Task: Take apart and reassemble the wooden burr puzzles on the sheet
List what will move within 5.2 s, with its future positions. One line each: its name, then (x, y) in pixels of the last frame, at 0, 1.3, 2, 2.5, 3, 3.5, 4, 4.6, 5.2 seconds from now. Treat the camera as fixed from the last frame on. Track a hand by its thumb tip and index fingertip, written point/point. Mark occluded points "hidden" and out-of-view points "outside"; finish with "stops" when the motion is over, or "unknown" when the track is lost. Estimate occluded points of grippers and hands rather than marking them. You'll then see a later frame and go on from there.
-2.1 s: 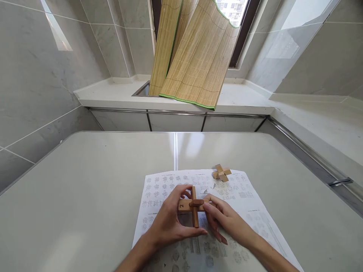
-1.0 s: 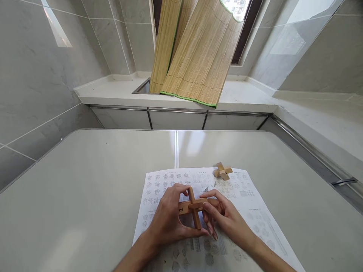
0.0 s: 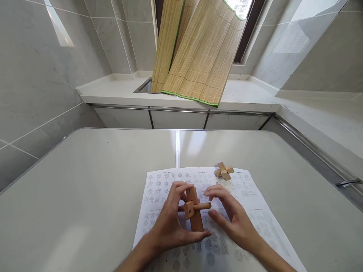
flat wooden piece with side notch (2): (195, 214) (196, 215) (194, 216) (195, 218) (199, 221) (200, 219) (201, 219) (206, 211) (205, 210)
flat wooden piece with side notch (3): (189, 209) (193, 210) (193, 208) (199, 208) (192, 203) (198, 208) (191, 208) (200, 200) (199, 198)
flat wooden piece with oval slot (1): (200, 206) (201, 208) (200, 208) (190, 210) (205, 207) (202, 211) (204, 204) (212, 200) (213, 200)
left hand: (209, 236)/(196, 189) (210, 240)/(201, 193) (209, 244)/(200, 188) (206, 245)/(199, 196) (212, 247)/(199, 186) (206, 241)/(201, 188) (208, 245)/(201, 188) (194, 205)/(199, 210) (199, 210)/(196, 204)
right hand: (210, 208)/(205, 198) (206, 210)/(202, 210) (208, 210)/(200, 210) (204, 216)/(200, 221) (202, 217)/(196, 223) (209, 205)/(212, 224) (206, 210)/(202, 217) (209, 207)/(211, 222) (210, 208)/(210, 223)

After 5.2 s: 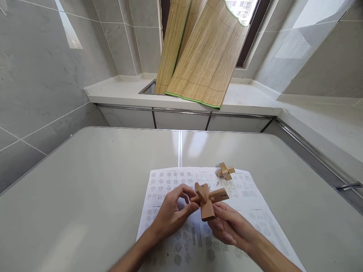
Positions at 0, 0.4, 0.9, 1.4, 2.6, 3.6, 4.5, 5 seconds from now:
flat wooden piece with side notch (2): (206, 206) (200, 207) (163, 171) (158, 172) stops
flat wooden piece with side notch (3): (200, 194) (195, 197) (199, 198) (201, 195) (201, 218) (207, 239) outside (141, 185)
flat wooden piece with oval slot (1): (214, 196) (210, 201) (208, 197) (210, 195) (211, 212) (214, 223) (190, 205) (167, 173)
left hand: (201, 205)/(198, 200) (207, 231)/(194, 179) (171, 178)/(158, 162) (165, 177)/(152, 162) (204, 217)/(210, 215) (204, 225)/(218, 227) outside (143, 174)/(139, 173)
right hand: (211, 204)/(211, 219) (207, 207)/(204, 220) (208, 204)/(208, 213) (209, 201)/(209, 211) (200, 210)/(199, 219) (202, 217)/(200, 217) (195, 203)/(193, 208) (176, 173)/(176, 176)

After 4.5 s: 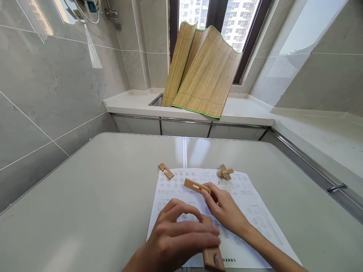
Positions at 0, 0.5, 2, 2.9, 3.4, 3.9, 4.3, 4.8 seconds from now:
flat wooden piece with side notch (3): (211, 243) (153, 179) (170, 166) stops
flat wooden piece with oval slot (1): (197, 187) (175, 170) (182, 160) stops
light notched wooden block A: (225, 172) (225, 172) (225, 172) (208, 194) stops
light notched wooden block B: (221, 174) (221, 174) (221, 174) (203, 190) (205, 197) (203, 195) (203, 200) (204, 201)
light notched wooden block C: (229, 172) (229, 172) (229, 172) (212, 189) (216, 198) (212, 192) (213, 198) (213, 198)
left hand: (205, 232)/(215, 235) (155, 170)/(152, 170) (204, 191)/(205, 194) (212, 202)/(207, 182) (213, 208)/(214, 185) (215, 207)/(210, 181) (211, 209)/(210, 185) (211, 207)/(211, 187)
right hand: (200, 191)/(199, 197) (183, 171)/(182, 174) (230, 174)/(232, 166) (214, 192)/(212, 193) (217, 197)/(211, 195) (216, 193)/(213, 192) (216, 195)/(212, 194) (216, 193)/(214, 198)

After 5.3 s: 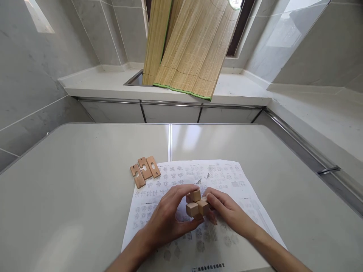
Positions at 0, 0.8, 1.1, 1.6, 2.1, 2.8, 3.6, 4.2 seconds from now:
light notched wooden block A: (196, 200) (186, 196) (173, 182) (176, 185) (176, 185) (176, 185) (185, 201) (166, 191)
light notched wooden block B: (192, 209) (200, 194) (201, 186) (196, 198) (171, 177) (169, 188) (180, 204) (160, 194)
light notched wooden block C: (204, 206) (208, 193) (210, 186) (204, 196) (203, 178) (199, 183) (191, 198) (172, 188)
left hand: (199, 217)/(200, 191) (195, 207)/(184, 181) (178, 189)/(172, 173) (192, 202)/(195, 199) (172, 183)/(168, 188) (175, 191)/(167, 189) (192, 212)/(194, 185) (173, 197)/(173, 175)
right hand: (206, 194)/(207, 210) (210, 183)/(214, 205) (212, 179)/(217, 199) (209, 187)/(206, 203) (208, 184)/(210, 184) (202, 192)/(205, 191) (199, 209)/(191, 200) (200, 205)/(192, 197)

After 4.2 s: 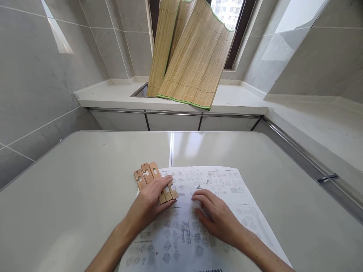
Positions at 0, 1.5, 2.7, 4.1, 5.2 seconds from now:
flat wooden piece with side notch (2): (147, 173) (147, 173) (147, 175) (141, 177) (206, 191)
flat wooden piece with side notch (3): (140, 179) (141, 180) (140, 183) (135, 185) hidden
flat wooden piece with oval slot (1): (155, 171) (155, 171) (154, 172) (147, 174) (197, 212)
light notched wooden block A: (167, 193) (150, 203) stops
light notched wooden block B: (162, 197) (143, 208) stops
light notched wooden block C: (173, 191) (156, 199) stops
left hand: (174, 199)/(174, 179) (145, 170)/(141, 166) (155, 181)/(150, 164) (151, 180)/(145, 164) (207, 231)/(206, 185)
right hand: (199, 208)/(191, 201) (199, 207)/(192, 204) (198, 207)/(192, 204) (198, 208)/(192, 206) (206, 186)/(204, 188)

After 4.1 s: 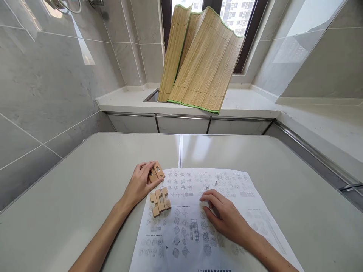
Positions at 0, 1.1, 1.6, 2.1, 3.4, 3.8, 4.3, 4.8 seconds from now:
flat wooden piece with side notch (2): (153, 175) (215, 191) (219, 191) (218, 190) (217, 189) (217, 190) (207, 199) (198, 187)
flat wooden piece with side notch (3): (149, 180) hidden (196, 198) (201, 194) (202, 193) (204, 195) (213, 195) (200, 182)
flat wooden piece with oval slot (1): (159, 171) (206, 207) (203, 198) stops
left hand: (161, 178)/(157, 163) (215, 230)/(214, 185) (202, 215)/(197, 179) (197, 190)/(210, 191) (202, 194)/(202, 202) (206, 199)/(204, 210) (212, 203)/(219, 202) (200, 188)/(204, 199)
right hand: (206, 206)/(200, 204) (214, 185)/(212, 188) (218, 183)/(216, 192) (218, 183)/(214, 189) (214, 197)/(211, 177) (215, 198)/(212, 177) (207, 209)/(200, 185) (217, 201)/(211, 184)

